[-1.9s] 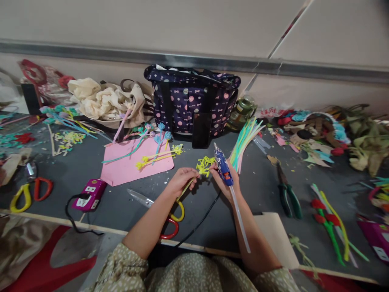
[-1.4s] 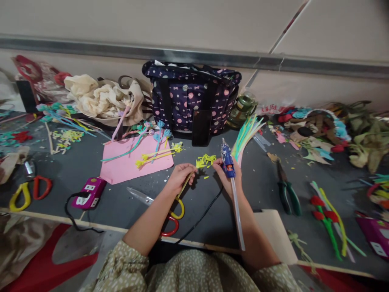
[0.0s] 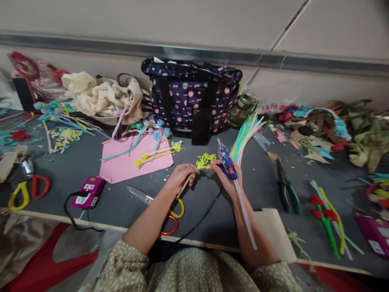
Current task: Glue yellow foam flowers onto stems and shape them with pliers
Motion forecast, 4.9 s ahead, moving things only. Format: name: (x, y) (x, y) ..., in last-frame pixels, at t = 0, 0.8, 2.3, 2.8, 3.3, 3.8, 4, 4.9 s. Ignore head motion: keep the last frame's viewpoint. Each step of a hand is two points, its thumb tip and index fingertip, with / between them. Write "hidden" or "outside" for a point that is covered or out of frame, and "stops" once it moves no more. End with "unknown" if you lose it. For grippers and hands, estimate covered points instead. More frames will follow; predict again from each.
blue hot glue gun: (226, 161) (216, 168) (213, 169) (213, 170) (237, 167) (230, 167) stops
yellow flower stem: (186, 182) (186, 185) (186, 185) (187, 185) (194, 171) (191, 170) (191, 169) (190, 174)
left hand: (199, 170)/(197, 172) (199, 171)/(199, 175) (199, 173)/(200, 176) (200, 174)/(200, 176) (198, 167)/(195, 169) (193, 163)/(192, 167) stops
right hand: (214, 165)/(215, 165) (213, 171)/(213, 168) (212, 173)/(209, 169) (212, 173)/(209, 169) (221, 164)/(225, 163) (217, 164)/(220, 163) stops

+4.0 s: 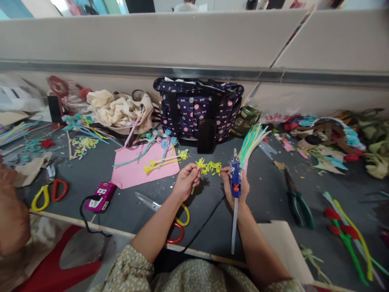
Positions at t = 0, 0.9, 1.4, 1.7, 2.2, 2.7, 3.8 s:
blue hot glue gun: (236, 175) (235, 174) (219, 179) (215, 180) stops
right hand: (223, 172)/(225, 171) (222, 172)/(224, 173) (210, 181)/(210, 177) (206, 185)/(208, 183) stops

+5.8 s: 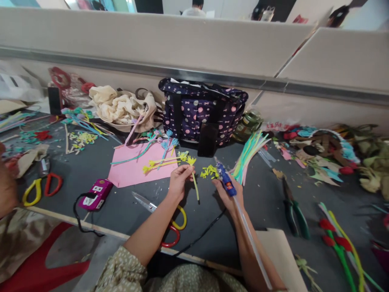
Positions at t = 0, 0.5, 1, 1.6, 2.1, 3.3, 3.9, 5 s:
blue hot glue gun: (226, 178) (218, 173) (213, 170) (207, 167) (208, 163) (242, 168) stops
yellow flower stem: (194, 178) (189, 178) (189, 178) (188, 178) (188, 178) (207, 200) (212, 201) (215, 203)
left hand: (194, 168)/(193, 169) (191, 167)/(191, 168) (190, 167)/(190, 168) (188, 167)/(188, 168) (189, 166)/(189, 168) (220, 183)/(218, 187) (225, 184)/(224, 187) (225, 184)/(225, 187)

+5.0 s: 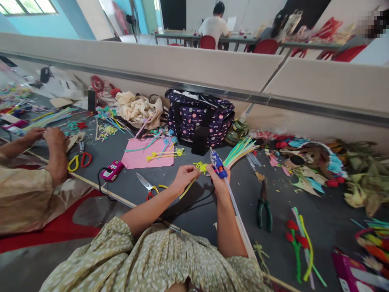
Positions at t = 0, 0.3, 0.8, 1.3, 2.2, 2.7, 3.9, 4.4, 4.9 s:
blue hot glue gun: (218, 165) (217, 164) (218, 165) (218, 165) (218, 166) (229, 169) (217, 169) stops
yellow flower stem: (190, 185) (190, 185) (189, 186) (190, 186) (192, 186) (196, 176) (190, 185) (192, 184) (194, 172)
right hand: (207, 166)/(209, 167) (207, 166)/(208, 167) (209, 166)/(210, 167) (209, 166)/(210, 167) (209, 167)/(210, 167) (217, 167)/(217, 166) (208, 169)/(209, 168) (209, 169)/(210, 167) unknown

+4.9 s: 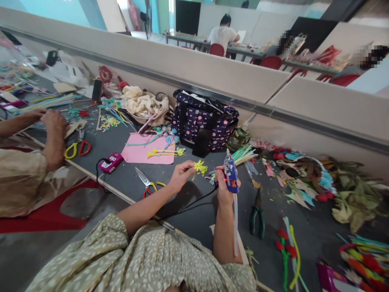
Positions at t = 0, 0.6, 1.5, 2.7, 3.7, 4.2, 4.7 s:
blue hot glue gun: (220, 170) (221, 170) (217, 165) (215, 171) (215, 172) (206, 177) (206, 177)
yellow flower stem: (196, 172) (193, 176) (189, 183) (187, 176) (187, 166) (186, 169) (187, 171)
left hand: (199, 168)/(198, 172) (197, 170)/(196, 175) (198, 177)/(197, 179) (194, 167)/(192, 171) (192, 160)/(191, 161) (190, 161)/(190, 164) (193, 163)/(189, 166)

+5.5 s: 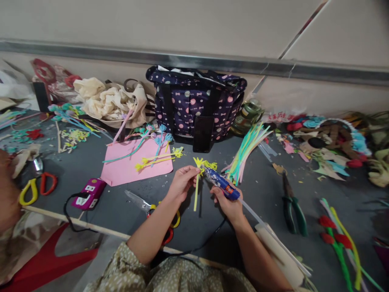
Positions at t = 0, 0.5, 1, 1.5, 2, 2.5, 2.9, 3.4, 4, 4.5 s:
blue hot glue gun: (223, 184) (222, 184) (222, 184) (222, 185) (221, 184) (226, 180) (225, 171) (208, 172) (233, 172) (234, 174)
yellow flower stem: (197, 183) (197, 184) (198, 185) (198, 185) (198, 185) (196, 181) (191, 175) (187, 174) (186, 186) (191, 188)
left hand: (200, 170)/(197, 175) (201, 170)/(197, 175) (201, 171)/(198, 175) (201, 171)/(198, 175) (200, 170)/(198, 174) (197, 168)/(195, 171) (192, 164)/(191, 166) (187, 162)/(187, 164) (197, 174)/(196, 178) (204, 175)/(201, 179)
right hand: (213, 188)/(215, 190) (212, 189)/(216, 191) (212, 189)/(216, 191) (211, 189)/(215, 191) (211, 190)/(215, 192) (215, 183)/(218, 181) (218, 176)/(221, 175) (211, 179)/(210, 176) (219, 176)/(221, 176) (217, 180)/(223, 177)

